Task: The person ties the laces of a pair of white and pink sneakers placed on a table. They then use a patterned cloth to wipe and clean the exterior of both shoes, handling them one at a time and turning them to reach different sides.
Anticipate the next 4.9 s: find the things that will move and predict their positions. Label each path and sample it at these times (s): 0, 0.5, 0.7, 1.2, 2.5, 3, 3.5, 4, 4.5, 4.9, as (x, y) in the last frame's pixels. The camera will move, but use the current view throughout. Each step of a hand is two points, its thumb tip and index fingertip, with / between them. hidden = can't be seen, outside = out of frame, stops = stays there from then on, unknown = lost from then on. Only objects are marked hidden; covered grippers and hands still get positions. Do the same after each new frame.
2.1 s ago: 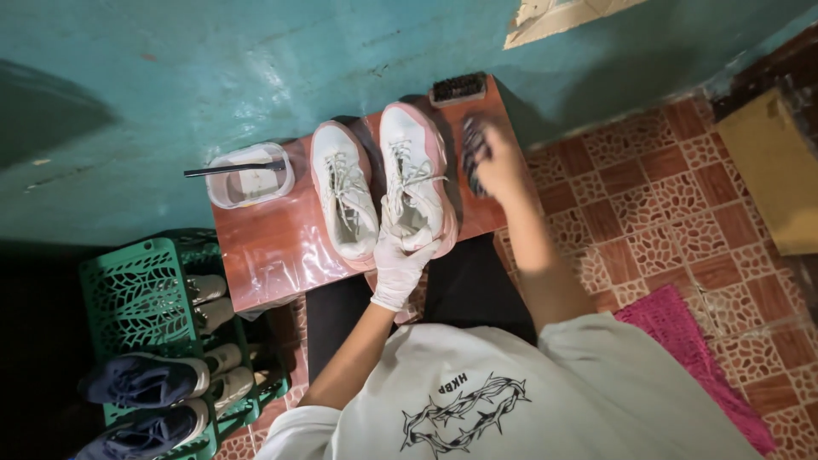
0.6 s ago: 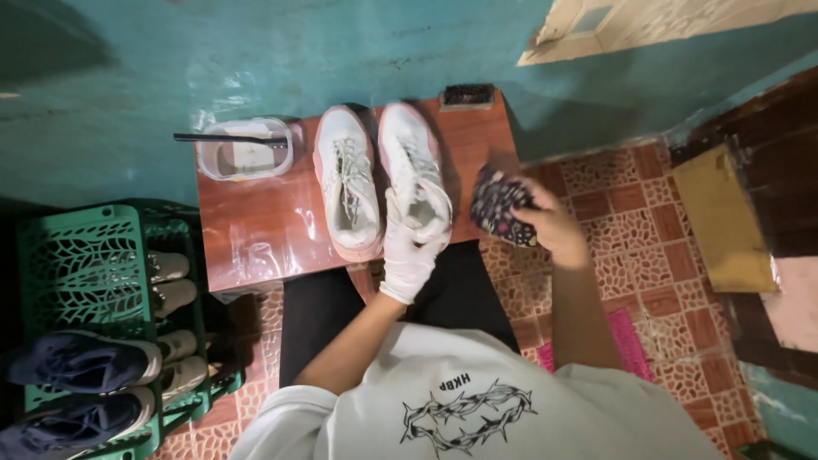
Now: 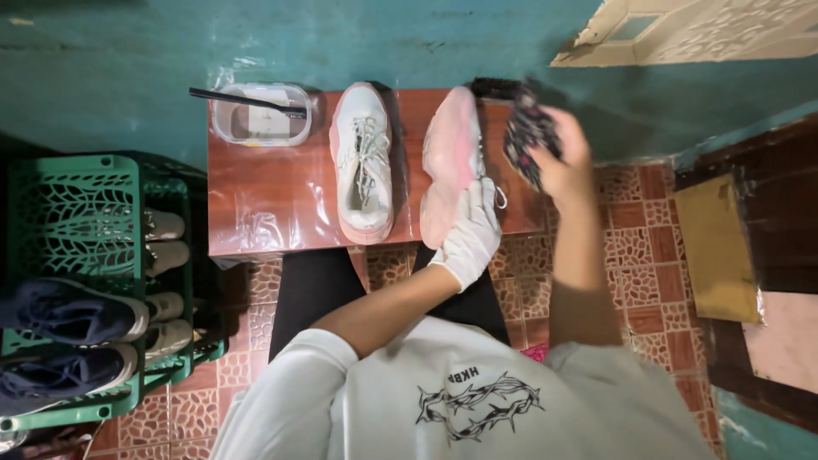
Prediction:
white and pink sneaker: (452, 164) (455, 165) (454, 162) (450, 162) (452, 164) (459, 163) (464, 160) (449, 165) (432, 165) (437, 166)
dark floral patterned cloth: (529, 138) (478, 186) (516, 108) (451, 139) (523, 240) (480, 203) (577, 224) (560, 202) (486, 215) (533, 150)
left hand: (482, 224)/(486, 200) (500, 237)/(507, 234) (501, 250)/(507, 222) (476, 243)/(423, 184) (476, 248)/(413, 174) (463, 256)/(442, 181) (512, 212)/(520, 178) (467, 234)/(443, 224) (441, 235)/(421, 225) (451, 232)/(430, 205)
right hand: (523, 146)/(536, 109) (503, 197)/(472, 183) (532, 119)/(512, 84) (464, 173)/(435, 156) (537, 243)/(512, 215) (487, 236)/(460, 218) (589, 230)/(594, 196) (559, 200)/(576, 168) (492, 229)/(476, 206) (526, 162)/(530, 127)

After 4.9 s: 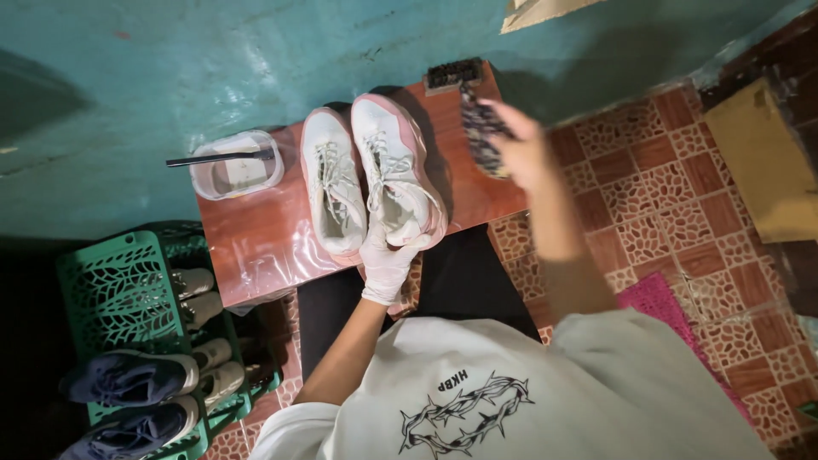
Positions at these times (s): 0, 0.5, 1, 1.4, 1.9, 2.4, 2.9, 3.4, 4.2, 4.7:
white and pink sneaker: (332, 184) (332, 184) (332, 184) (332, 184) (332, 184) (332, 184) (317, 188) (312, 195) (330, 186) (329, 176)
dark floral patterned cloth: (483, 133) (494, 239) (450, 207) (479, 153) (470, 218) (502, 185) (462, 185) (331, 200) (443, 122) (453, 135)
left hand: (427, 234)/(399, 213) (425, 230)/(390, 202) (423, 229)/(379, 194) (436, 230)/(411, 219) (437, 227)/(410, 202) (348, 264)/(299, 230) (329, 251)/(297, 245) (323, 254)/(294, 258) (357, 249)/(299, 223) (369, 236)/(331, 218)
right hand: (481, 146)/(473, 110) (503, 232)/(473, 217) (445, 209)/(433, 179) (480, 166)/(474, 123) (462, 225)/(455, 190) (526, 163)/(519, 134) (460, 166)/(469, 144) (343, 225)/(309, 203) (463, 152)/(438, 125) (468, 169)/(461, 152)

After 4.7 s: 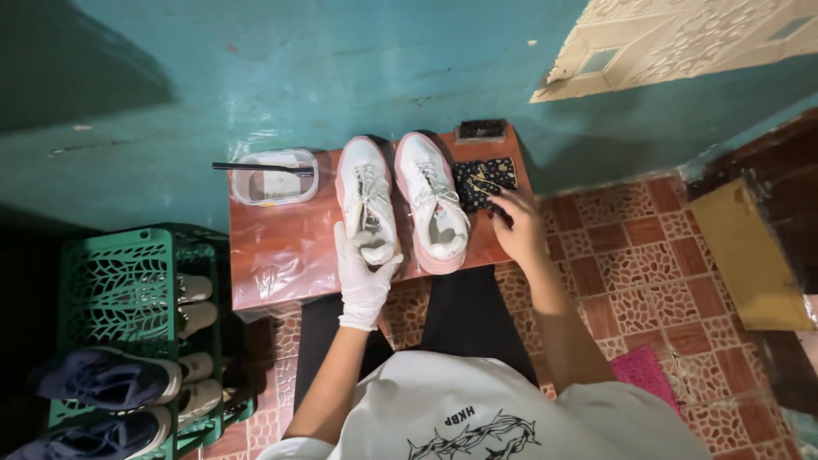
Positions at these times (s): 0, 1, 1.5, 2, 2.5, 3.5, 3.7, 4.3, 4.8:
white and pink sneaker: (432, 202) (444, 215) (439, 221) (441, 217) (455, 225) (434, 200) (432, 197) (428, 211) (428, 211)
dark floral patterned cloth: (484, 181) (479, 160) (507, 235) (497, 257) (503, 200) (451, 187) (487, 243) (520, 203) (357, 129)
left hand: (400, 259)/(368, 238) (454, 277)/(434, 259) (444, 278)/(425, 270) (441, 269)/(425, 259) (425, 262)/(427, 228) (462, 262)/(443, 265) (468, 259)/(447, 255) (399, 272)/(362, 232) (399, 239)/(363, 216)
right hand: (494, 214)/(490, 197) (474, 180)/(481, 162) (520, 234)/(517, 210) (506, 261)/(499, 239) (506, 231)/(489, 204) (463, 216)/(449, 183) (487, 249)/(477, 214) (518, 194)/(532, 181) (378, 144)/(364, 125)

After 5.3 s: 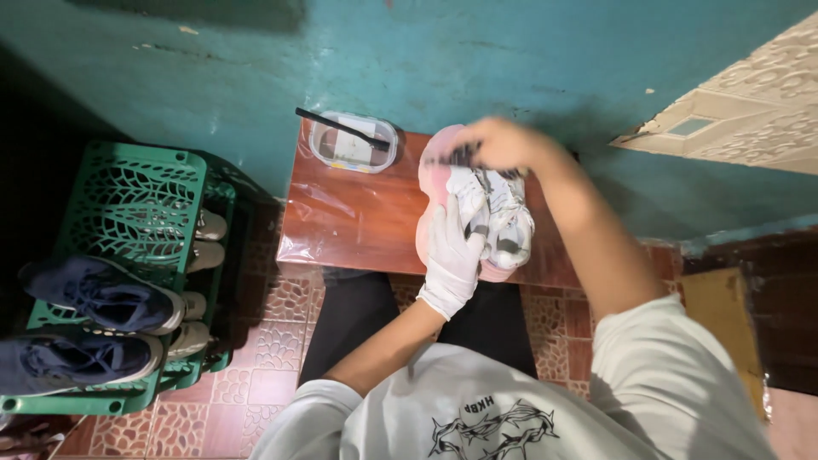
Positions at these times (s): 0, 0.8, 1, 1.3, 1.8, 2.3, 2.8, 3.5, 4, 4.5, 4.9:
white and pink sneaker: (509, 221) (509, 221) (509, 221) (509, 221) (509, 221) (505, 202) stops
dark floral patterned cloth: (468, 157) (565, 161) (622, 166) (548, 212) (557, 215) stops
left hand: (479, 229)/(454, 199) (472, 227)/(453, 196) (468, 236)/(453, 210) (463, 258)/(454, 227) (441, 218)/(416, 194) (466, 223)/(426, 195) (432, 224)/(398, 209) (468, 235)/(418, 207) (460, 237)/(419, 203) (481, 229)/(441, 201) (441, 231)/(410, 198)
right hand: (481, 164)/(450, 155) (570, 175)/(562, 136) (606, 184)/(612, 153) (530, 241)/(536, 207) (536, 235)/(539, 221) (515, 235)/(525, 215) (558, 248)/(564, 228) (503, 232)/(521, 224) (507, 240)/(527, 222) (555, 231)/(566, 218) (532, 219)/(550, 189)

